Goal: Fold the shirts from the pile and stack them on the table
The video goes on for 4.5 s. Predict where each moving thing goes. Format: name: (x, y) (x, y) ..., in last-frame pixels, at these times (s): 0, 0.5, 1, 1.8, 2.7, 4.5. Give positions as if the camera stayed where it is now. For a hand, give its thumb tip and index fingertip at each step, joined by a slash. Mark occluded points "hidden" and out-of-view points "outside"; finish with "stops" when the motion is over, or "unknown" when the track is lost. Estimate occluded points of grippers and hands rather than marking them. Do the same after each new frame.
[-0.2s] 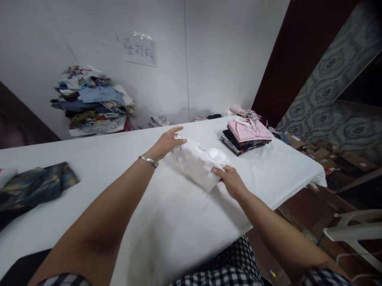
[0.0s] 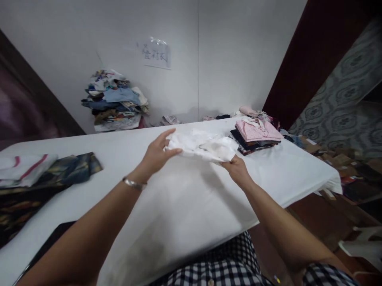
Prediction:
folded white shirt: (202, 147) (194, 191) (193, 191) (192, 190) (194, 195) hidden
left hand: (182, 150)/(174, 132) (173, 209)/(164, 191) (176, 205)/(172, 191) (192, 197)/(189, 184) (194, 214)/(199, 199) unknown
right hand: (218, 162)/(217, 157) (223, 203)/(214, 186) (215, 186)/(210, 180) (193, 189)/(192, 177) (218, 208)/(214, 210) unknown

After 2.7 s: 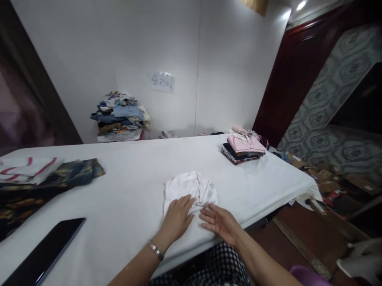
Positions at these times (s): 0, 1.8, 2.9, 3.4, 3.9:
folded white shirt: (191, 193) hidden (246, 135) stops

